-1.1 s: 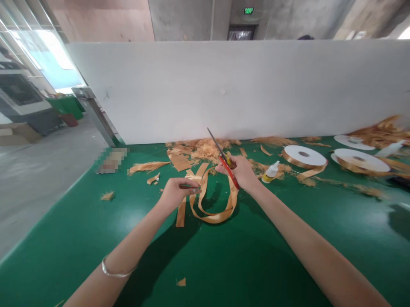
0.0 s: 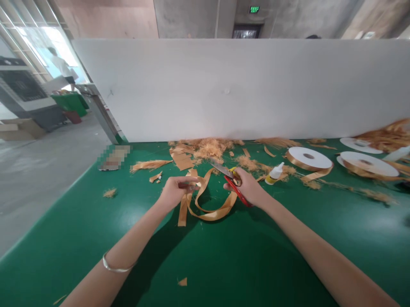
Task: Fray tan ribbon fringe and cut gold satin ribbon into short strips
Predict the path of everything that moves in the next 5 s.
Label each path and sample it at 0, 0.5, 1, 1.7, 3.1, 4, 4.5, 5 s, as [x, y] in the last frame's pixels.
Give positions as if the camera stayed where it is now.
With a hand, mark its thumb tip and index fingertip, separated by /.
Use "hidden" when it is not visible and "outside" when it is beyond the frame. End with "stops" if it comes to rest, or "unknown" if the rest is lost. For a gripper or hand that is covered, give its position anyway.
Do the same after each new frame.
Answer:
red and yellow handled scissors: [230, 177] [231, 190] [228, 193] [226, 195] [228, 191] [220, 172] [231, 169] [228, 177]
bunch of short gold ribbon strips: [193, 177] [193, 171] [199, 171] [206, 174] [192, 172] [203, 187] [202, 177] [190, 170]
left hand: [198, 188]/[200, 181] [195, 183]/[197, 179] [201, 190]/[201, 181] [203, 194]/[206, 185] [200, 189]/[197, 176] [208, 199]/[201, 186] [201, 194]/[205, 189] [193, 184]/[194, 178]
right hand: [223, 186]/[233, 181] [229, 196]/[240, 194] [225, 201]/[239, 199] [222, 205]/[239, 200] [229, 195]/[244, 198] [209, 185]/[220, 181] [221, 176]/[234, 175] [223, 183]/[234, 182]

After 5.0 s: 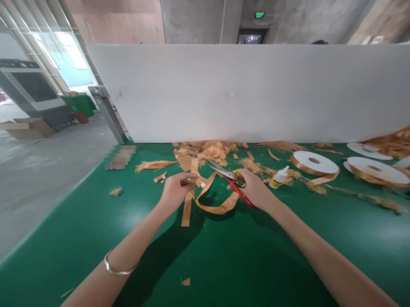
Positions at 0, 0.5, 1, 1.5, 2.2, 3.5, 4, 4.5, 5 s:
red and yellow handled scissors: [233, 179] [230, 195] [229, 196] [230, 196] [231, 195] [236, 164] [235, 189] [237, 185] [235, 198]
long gold satin ribbon: [218, 210] [212, 213] [213, 218] [213, 219] [214, 217] [225, 213] [218, 206] [216, 204] [214, 207]
bunch of short gold ribbon strips: [195, 171] [198, 172] [204, 173] [206, 173] [198, 173] [207, 184] [197, 172] [196, 169] [201, 167]
left hand: [198, 185]/[198, 179] [197, 190]/[201, 183] [202, 193]/[206, 186] [203, 194]/[207, 186] [203, 191]/[203, 179] [215, 202]/[219, 201] [204, 188]/[203, 181] [203, 189]/[202, 179] [203, 192]/[206, 180]
right hand: [227, 185]/[238, 183] [229, 200]/[241, 200] [227, 202]/[242, 200] [226, 204]/[244, 201] [240, 196]/[247, 200] [222, 172]/[230, 172] [233, 195]/[241, 194] [232, 199]/[244, 190] [232, 207]/[238, 204]

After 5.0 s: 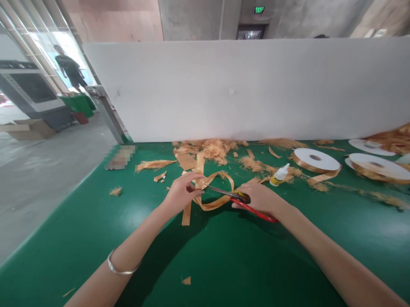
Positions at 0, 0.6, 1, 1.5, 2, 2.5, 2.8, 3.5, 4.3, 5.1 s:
red and yellow handled scissors: [234, 197] [231, 197] [232, 199] [232, 198] [235, 177] [218, 170] [223, 168] hidden [224, 189] [223, 190]
bunch of short gold ribbon strips: [200, 166] [209, 173] [209, 172] [206, 171] [196, 178] [202, 174] [208, 177] [195, 170] [191, 165] [201, 168]
left hand: [202, 191]/[206, 179] [207, 199]/[212, 185] [207, 200]/[212, 185] [207, 199]/[211, 183] [199, 190]/[190, 179] [206, 181]/[197, 180] [212, 192]/[204, 187] [197, 185]/[200, 183] [187, 181]/[193, 174] [195, 188]/[202, 180]
right hand: [231, 205]/[238, 202] [228, 208]/[241, 205] [228, 208]/[240, 207] [230, 205]/[240, 207] [229, 186]/[238, 191] [203, 185]/[214, 180] [209, 180]/[220, 178] unknown

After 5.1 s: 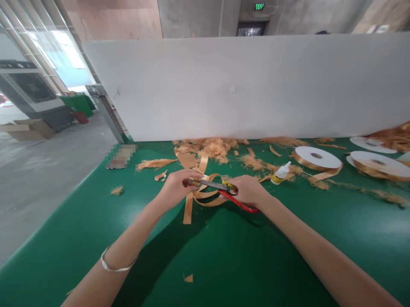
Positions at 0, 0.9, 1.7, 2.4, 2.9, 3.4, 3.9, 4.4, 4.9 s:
red and yellow handled scissors: [224, 188] [225, 188] [221, 188] [223, 189] [223, 189] [223, 189] [230, 180] [220, 177] [226, 170]
bunch of short gold ribbon strips: [202, 166] [199, 169] [195, 166] [198, 165] [198, 165] [198, 165] [196, 177] [199, 175] [207, 175]
left hand: [196, 187]/[203, 179] [197, 188]/[202, 179] [193, 186]/[199, 176] [193, 186]/[201, 177] [195, 187]/[202, 177] [196, 188]/[202, 179] [198, 190]/[196, 177] [207, 187]/[191, 182] [219, 192]/[217, 184]
right hand: [219, 195]/[237, 194] [225, 189]/[233, 192] [217, 199]/[229, 190] [219, 198]/[234, 194] [219, 196]/[235, 194] [221, 194]/[235, 194] [227, 186]/[244, 187] [213, 197]/[214, 186] [210, 187]/[225, 183]

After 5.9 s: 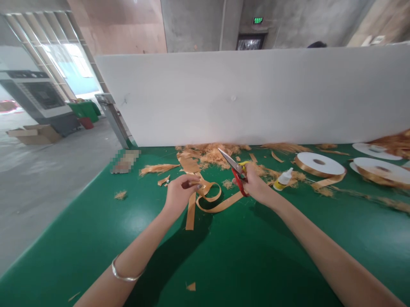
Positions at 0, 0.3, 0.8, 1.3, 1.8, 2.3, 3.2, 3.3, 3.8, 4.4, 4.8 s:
red and yellow handled scissors: [237, 170] [233, 179] [234, 188] [231, 195] [231, 197] [231, 197] [231, 197] [231, 197] [232, 197] [237, 182] [220, 181]
bunch of short gold ribbon strips: [199, 181] [196, 178] [194, 177] [204, 171] [205, 170] [205, 171] [205, 171] [205, 171] [202, 172] [201, 182] [202, 182]
left hand: [202, 185]/[200, 182] [202, 183]/[198, 179] [200, 184]/[196, 175] [202, 197]/[210, 182] [203, 198]/[212, 182] [204, 199]/[213, 182] [205, 199]/[212, 182] [205, 199]/[212, 182] [205, 198]/[211, 180] [206, 195]/[199, 180] [211, 192]/[201, 184]
right hand: [233, 183]/[240, 175] [229, 188]/[238, 183] [232, 197]/[243, 195] [233, 200]/[245, 199] [236, 199]/[245, 200] [235, 199]/[247, 200] [238, 198]/[249, 200] [238, 198]/[249, 200] [240, 198]/[249, 199] [240, 186]/[251, 188] [216, 201]/[216, 192]

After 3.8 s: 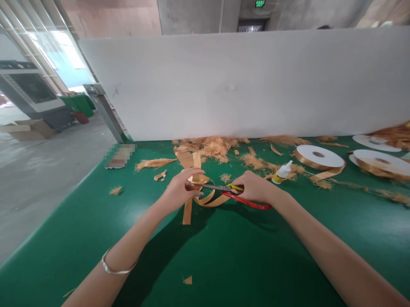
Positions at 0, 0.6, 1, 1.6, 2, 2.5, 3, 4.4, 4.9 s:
red and yellow handled scissors: [229, 190] [234, 175] [216, 174] [228, 162] [232, 163] [239, 157] [234, 166] [230, 187] [228, 189]
bunch of short gold ribbon strips: [197, 165] [197, 176] [197, 176] [209, 172] [211, 167] [200, 177] [197, 167] [199, 162] [202, 164]
left hand: [201, 192]/[206, 174] [202, 189]/[195, 174] [207, 186]/[196, 178] [213, 184]/[203, 169] [219, 196]/[207, 181] [211, 197]/[216, 192] [197, 182]/[203, 176] [200, 189]/[206, 174] [201, 191]/[209, 178]
right hand: [236, 191]/[246, 193] [237, 180]/[248, 181] [211, 195]/[212, 185] [219, 174]/[222, 177] [223, 172]/[216, 172] [224, 171]/[232, 171] [231, 173]/[238, 169] [233, 189]/[242, 192] [238, 191]/[245, 194]

